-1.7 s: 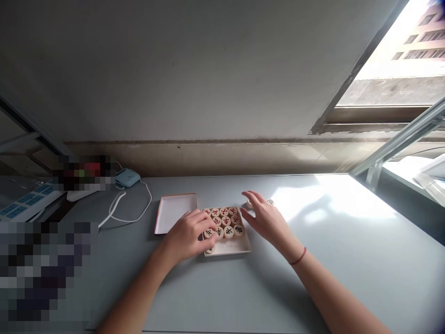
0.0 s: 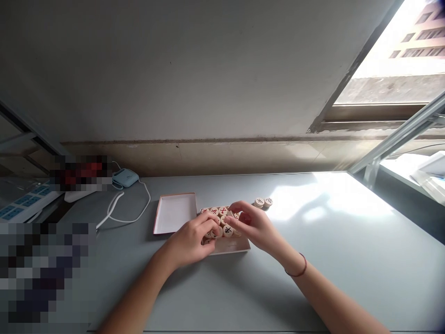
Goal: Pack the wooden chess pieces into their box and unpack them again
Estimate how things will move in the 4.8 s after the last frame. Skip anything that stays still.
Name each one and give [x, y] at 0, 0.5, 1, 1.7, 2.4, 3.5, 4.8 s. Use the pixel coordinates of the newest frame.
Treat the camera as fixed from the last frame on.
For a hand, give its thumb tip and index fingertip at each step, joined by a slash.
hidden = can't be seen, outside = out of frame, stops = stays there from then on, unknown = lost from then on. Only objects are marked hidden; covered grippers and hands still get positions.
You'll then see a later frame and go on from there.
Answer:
round wooden chess piece: [229, 214] [229, 220] [229, 231] [221, 242] [220, 245] hidden hidden
round wooden chess piece: [259, 201] [259, 201] [259, 201] [259, 201] [259, 201] [225, 215] [233, 242]
round wooden chess piece: [259, 206] [259, 206] [259, 206] [259, 206] [259, 206] [233, 214] [237, 215]
left hand: [210, 240]/[217, 241] [224, 260]/[223, 249] [219, 244]/[223, 249] [209, 228]/[214, 232] [210, 228]/[214, 232] [226, 232]/[228, 215] [231, 251]/[237, 243]
right hand: [227, 218]/[231, 218] [227, 222]/[233, 225] [228, 239]/[239, 238] [219, 255]/[226, 243] [224, 247]/[228, 254] [234, 217]/[233, 214] [238, 217]/[237, 214]

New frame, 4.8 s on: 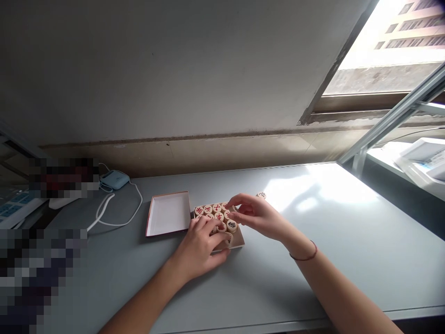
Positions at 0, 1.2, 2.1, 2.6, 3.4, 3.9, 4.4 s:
round wooden chess piece: [228, 212] [231, 237] [225, 241] stops
round wooden chess piece: [261, 195] [261, 195] [261, 195] [260, 195] [212, 235] [215, 240] hidden
round wooden chess piece: [260, 200] [260, 200] [260, 200] [260, 200] [224, 219] [235, 201] [235, 203]
left hand: [225, 248]/[230, 240] [211, 238]/[216, 238] [212, 236]/[219, 236] [220, 239]/[227, 235] [220, 230]/[224, 220] [223, 234]/[221, 238] [240, 244]/[238, 241]
right hand: [229, 215]/[229, 212] [237, 242]/[229, 237] [237, 232]/[236, 237] [262, 199]/[257, 199] [222, 223]/[223, 222] [236, 204]/[238, 204] [236, 207]/[236, 205]

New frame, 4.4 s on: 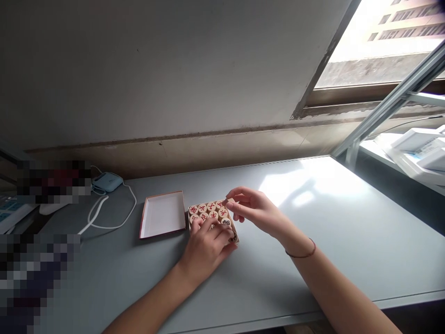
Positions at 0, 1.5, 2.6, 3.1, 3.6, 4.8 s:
printed chess box lid: [162, 214] [162, 214] [205, 199] [209, 212] stops
chess box tray with pieces: [212, 226] [207, 213] [209, 219] hidden hidden hidden
round wooden chess piece: [226, 202] [224, 222] hidden hidden hidden hidden
left hand: [234, 242]/[232, 239] [183, 208]/[178, 208] [178, 200]/[182, 196] [187, 216]/[191, 214] [183, 205]/[185, 207] [180, 207]/[180, 213]
right hand: [227, 207]/[228, 204] [225, 219]/[228, 217] [224, 201]/[224, 192] [228, 218]/[223, 210] [230, 201]/[233, 204] [237, 199]/[244, 207]

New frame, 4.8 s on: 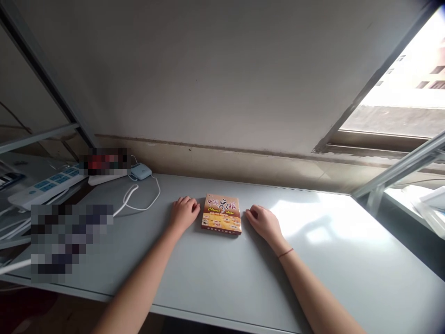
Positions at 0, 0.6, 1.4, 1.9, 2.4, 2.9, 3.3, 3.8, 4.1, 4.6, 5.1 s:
printed chess box lid: [222, 213] [222, 213] [222, 213] [222, 213] [224, 211] [218, 200] [203, 188] [192, 192] stops
left hand: [197, 205]/[195, 210] [196, 203]/[194, 209] [197, 204]/[196, 209] [203, 204]/[207, 201] [213, 214]/[216, 205] [216, 218]/[209, 195] [201, 205]/[204, 195] [187, 194]/[185, 190] [188, 196]/[188, 193] [200, 203]/[205, 198] [200, 206]/[202, 209]
right hand: [249, 211]/[254, 220] [249, 210]/[252, 219] [248, 210]/[253, 218] [248, 212]/[251, 218] [243, 207]/[246, 222] [239, 208]/[235, 202] [240, 209]/[237, 207] [239, 211]/[236, 209] [239, 212]/[236, 210] [240, 211]/[238, 209] [241, 210]/[242, 209]

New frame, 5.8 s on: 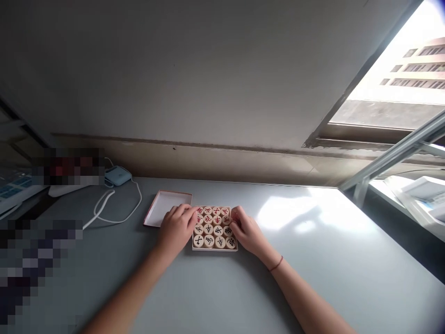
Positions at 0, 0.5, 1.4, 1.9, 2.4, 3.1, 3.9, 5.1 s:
round wooden chess piece: [225, 212] [225, 212] [245, 202] [240, 206] [238, 207] [239, 206] [233, 189] [233, 190]
round wooden chess piece: hidden hidden hidden hidden [242, 203] [241, 202] [234, 184] [233, 185]
left hand: [194, 212]/[197, 208] [198, 210]/[199, 207] [203, 210]/[207, 207] [197, 211]/[196, 212] [204, 210]/[206, 211] [208, 212]/[208, 211] [199, 213]/[204, 214] [202, 208]/[198, 217]
right hand: [234, 223]/[236, 223] [233, 221]/[232, 218] [244, 201]/[245, 203] [244, 204]/[244, 202] [240, 208]/[238, 203] [240, 207]/[239, 204] [233, 189]/[231, 187] [223, 206]/[221, 209]

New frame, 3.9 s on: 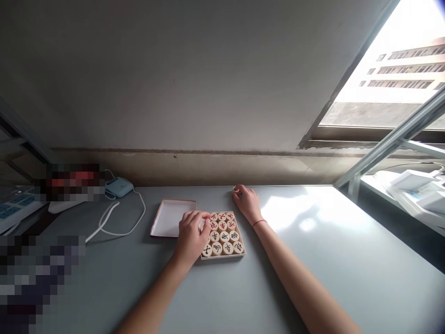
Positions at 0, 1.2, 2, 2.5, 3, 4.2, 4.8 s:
round wooden chess piece: hidden [226, 215] [225, 217] [237, 202] [244, 202] [242, 195] [243, 196]
round wooden chess piece: hidden hidden [216, 212] [218, 211] [217, 212] hidden [244, 191]
left hand: [206, 220]/[211, 220] [208, 214]/[205, 224] [215, 213]/[216, 209] [220, 214]/[217, 210] [218, 214]/[215, 210] [215, 215]/[215, 213] [210, 214]/[213, 214]
right hand: [236, 193]/[234, 191] [229, 211]/[226, 214] [222, 218]/[221, 210] [239, 209]/[234, 203] [244, 205]/[243, 196] [246, 196]/[244, 195] [246, 200]/[243, 194]

